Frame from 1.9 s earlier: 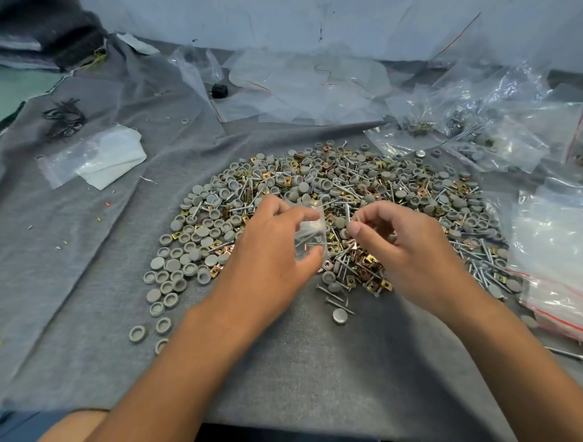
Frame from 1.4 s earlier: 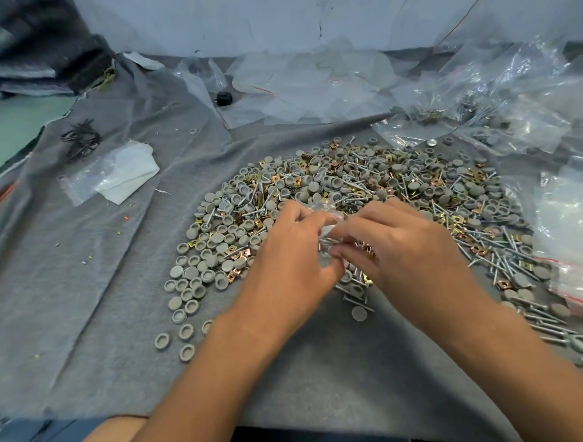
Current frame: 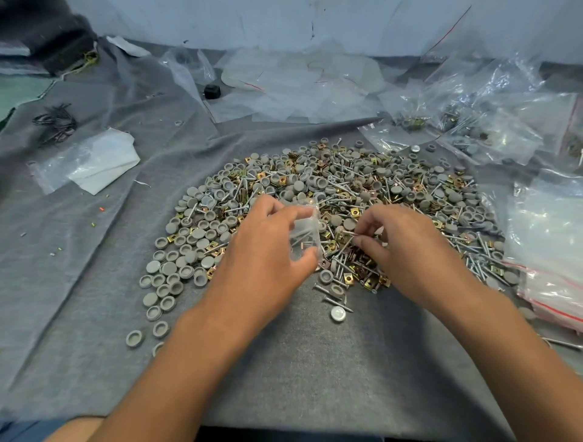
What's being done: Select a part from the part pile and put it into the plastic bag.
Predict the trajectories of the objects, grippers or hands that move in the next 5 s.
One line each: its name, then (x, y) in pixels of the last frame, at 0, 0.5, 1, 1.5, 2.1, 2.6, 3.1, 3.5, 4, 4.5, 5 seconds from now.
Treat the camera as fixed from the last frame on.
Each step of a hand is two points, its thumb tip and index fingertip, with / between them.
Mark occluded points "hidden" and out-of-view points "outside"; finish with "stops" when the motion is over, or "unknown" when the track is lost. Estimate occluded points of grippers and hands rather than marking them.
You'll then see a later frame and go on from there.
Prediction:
small clear zip bag: (305, 231) (305, 232) (306, 232) (306, 232) (305, 232) (302, 230) (301, 231) (292, 230) (287, 237) (296, 248) (305, 247)
silver screw: (346, 245) (343, 245) (308, 240) hidden hidden hidden hidden hidden hidden hidden hidden
left hand: (325, 246)/(318, 198) (324, 247)/(317, 199) (325, 248)/(321, 203) (325, 248)/(317, 199) (324, 246)/(316, 196) (322, 247)/(316, 197) (322, 248)/(316, 197) (304, 260)/(308, 204) (306, 257)/(300, 209) (310, 264)/(312, 218) (329, 262)/(327, 220)
right hand: (352, 239)/(354, 233) (347, 246)/(346, 241) (320, 241)/(317, 232) (332, 270)/(334, 248) (344, 247)/(359, 252) (341, 265)/(338, 241) (323, 267)/(315, 260) (327, 264)/(326, 261) (320, 220)/(319, 215) (311, 247)/(298, 230) (309, 244)/(320, 238)

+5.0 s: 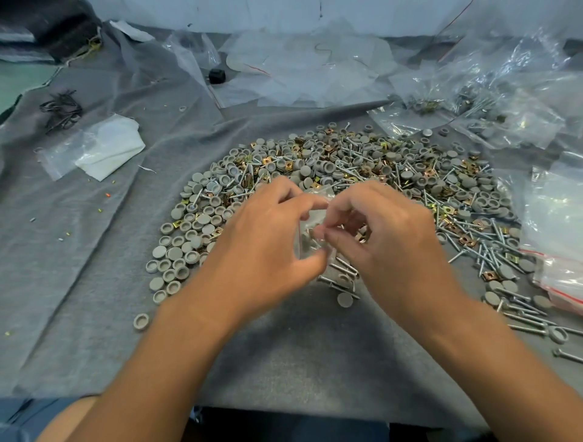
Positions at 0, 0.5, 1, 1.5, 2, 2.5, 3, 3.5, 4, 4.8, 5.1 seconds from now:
small clear zip bag: (312, 231) (267, 192) (292, 215) (309, 233) (255, 176) (280, 199) (284, 200) (289, 203) (297, 207) (300, 210) (303, 214)
round grey screw cap: (345, 299) (344, 298) (344, 271) hidden hidden hidden hidden hidden hidden hidden hidden
round grey screw cap: hidden hidden hidden hidden hidden hidden (347, 213) (372, 183) hidden hidden hidden
left hand: (336, 246)/(334, 204) (280, 194)/(278, 164) (313, 229)/(311, 186) (327, 237)/(328, 205) (267, 183)/(260, 147) (299, 204)/(294, 162) (305, 209)/(301, 165) (309, 213)/(306, 168) (317, 221)/(317, 177) (317, 221)/(314, 173) (319, 228)/(318, 177)
right hand: (316, 228)/(327, 222) (333, 307)/(325, 287) (339, 276)/(342, 268) (315, 235)/(313, 221) (355, 212)/(360, 182) (345, 221)/(341, 201) (354, 219)/(354, 205) (370, 185)/(375, 174) (348, 209)/(348, 204) (380, 237)/(382, 227) (360, 279)/(359, 254)

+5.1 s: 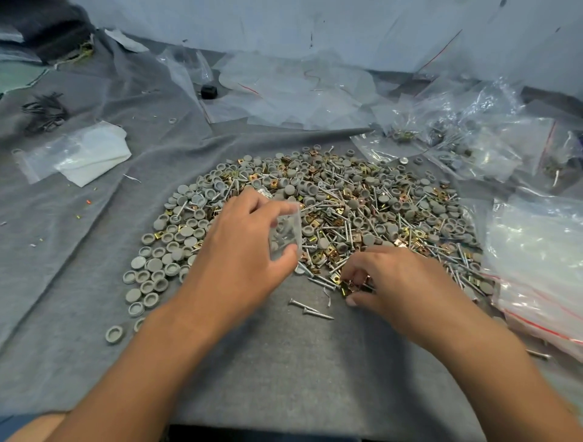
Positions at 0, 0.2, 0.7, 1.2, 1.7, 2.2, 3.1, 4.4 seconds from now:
small clear zip bag: (285, 232) (287, 232) (298, 245) stops
brass clip nut: hidden hidden hidden (345, 278) (335, 241) (312, 246) hidden hidden
left hand: (300, 246)/(301, 198) (303, 248)/(305, 200) (319, 265)/(325, 221) (317, 263)/(324, 222) (317, 262)/(322, 219) (320, 261)/(322, 226) (319, 262)/(323, 215) (319, 262)/(321, 219)
right hand: (336, 297)/(337, 272) (341, 281)/(337, 273) (341, 272)/(335, 263) (338, 279)/(331, 274) (331, 248)/(330, 245) (308, 255)/(321, 244) (345, 266)/(340, 266) (332, 246)/(326, 229)

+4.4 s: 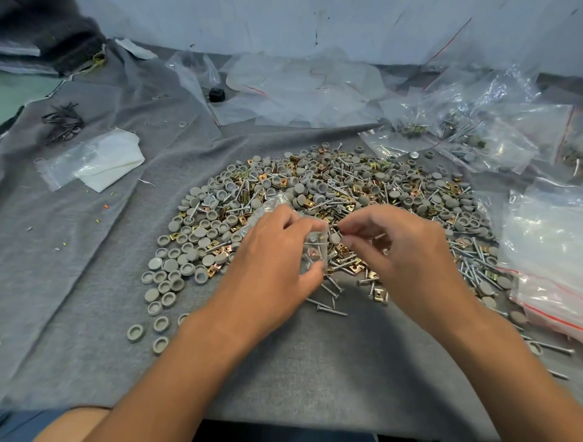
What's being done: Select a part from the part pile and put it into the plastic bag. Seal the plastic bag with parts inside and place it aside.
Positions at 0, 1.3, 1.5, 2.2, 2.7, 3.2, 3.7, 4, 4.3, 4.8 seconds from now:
small clear zip bag: (311, 242) (307, 240) (305, 243) (307, 237) (332, 240) (324, 236) (323, 240) (328, 243) (331, 246) (346, 237)
left hand: (330, 259)/(332, 216) (323, 254)/(324, 209) (323, 254)/(323, 213) (321, 259)/(324, 205) (329, 212)/(301, 169) (323, 203)/(296, 170) (319, 195)/(290, 167) (335, 212)/(304, 169) (335, 213)/(310, 171) (316, 203)/(285, 159)
right hand: (343, 243)/(337, 226) (341, 227)/(339, 223) (320, 244)/(316, 228) (340, 223)/(332, 204) (366, 193)/(356, 173) (362, 202)/(357, 205) (352, 207)/(350, 210) (352, 211)/(348, 213) (343, 217)/(339, 216) (366, 199)/(360, 204)

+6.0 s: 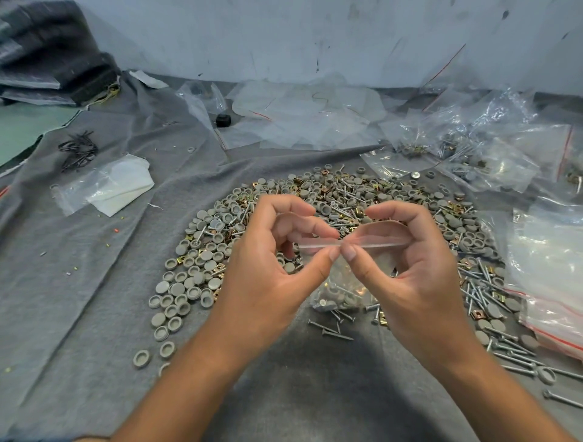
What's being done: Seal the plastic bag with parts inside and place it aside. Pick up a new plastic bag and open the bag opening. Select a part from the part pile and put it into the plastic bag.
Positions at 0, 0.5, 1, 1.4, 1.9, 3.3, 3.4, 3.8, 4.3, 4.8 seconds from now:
clear zip bag with red strip: hidden hidden hidden (561, 280) (561, 275) (317, 230) (315, 226) (313, 235) (311, 245) (311, 243)
silver screw: hidden hidden hidden hidden hidden hidden hidden (332, 308) (341, 297) (323, 272)
left hand: (342, 241)/(315, 209) (330, 249)/(303, 221) (306, 229)/(280, 195) (284, 219)/(268, 192) (290, 227)/(278, 199) (288, 228)/(292, 239) (290, 238)/(303, 239) (306, 254)/(313, 232) (331, 280)/(321, 228) (337, 290)/(328, 231)
right hand: (342, 247)/(366, 210) (360, 246)/(367, 212) (497, 53)/(523, 41) (569, 165)/(580, 164) outside/(578, 300) (335, 249)/(342, 245) (335, 258)/(341, 251) (330, 315)/(339, 306) (348, 302)/(350, 298) (340, 285)/(339, 280)

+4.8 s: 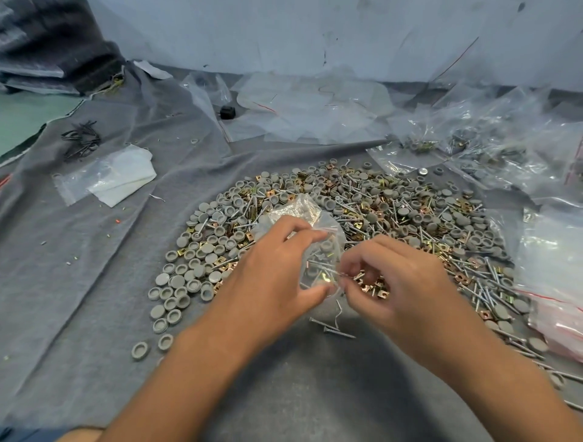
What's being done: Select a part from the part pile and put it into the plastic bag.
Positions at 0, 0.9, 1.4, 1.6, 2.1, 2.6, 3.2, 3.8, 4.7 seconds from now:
clear zip bag with red strip: (314, 239) (303, 238) (307, 240) (307, 241) (311, 242) (266, 217) (293, 235) (300, 236) (299, 240)
pair of silver screws: (332, 329) (332, 329) (332, 329) (324, 330) (330, 272) hidden hidden hidden hidden
left hand: (341, 287)/(333, 226) (327, 282)/(320, 220) (329, 284)/(324, 220) (331, 286)/(325, 220) (329, 286)/(327, 228) (283, 251)/(267, 192) (305, 272)/(302, 215) (322, 274)/(319, 218) (316, 274)/(310, 215)
right hand: (343, 282)/(343, 276) (347, 285)/(351, 290) (330, 325)/(342, 307) (322, 328)/(331, 320) (342, 281)/(349, 287) (328, 273)/(325, 256) (339, 256)/(342, 266) (316, 259)/(312, 246) (326, 281)/(325, 269)

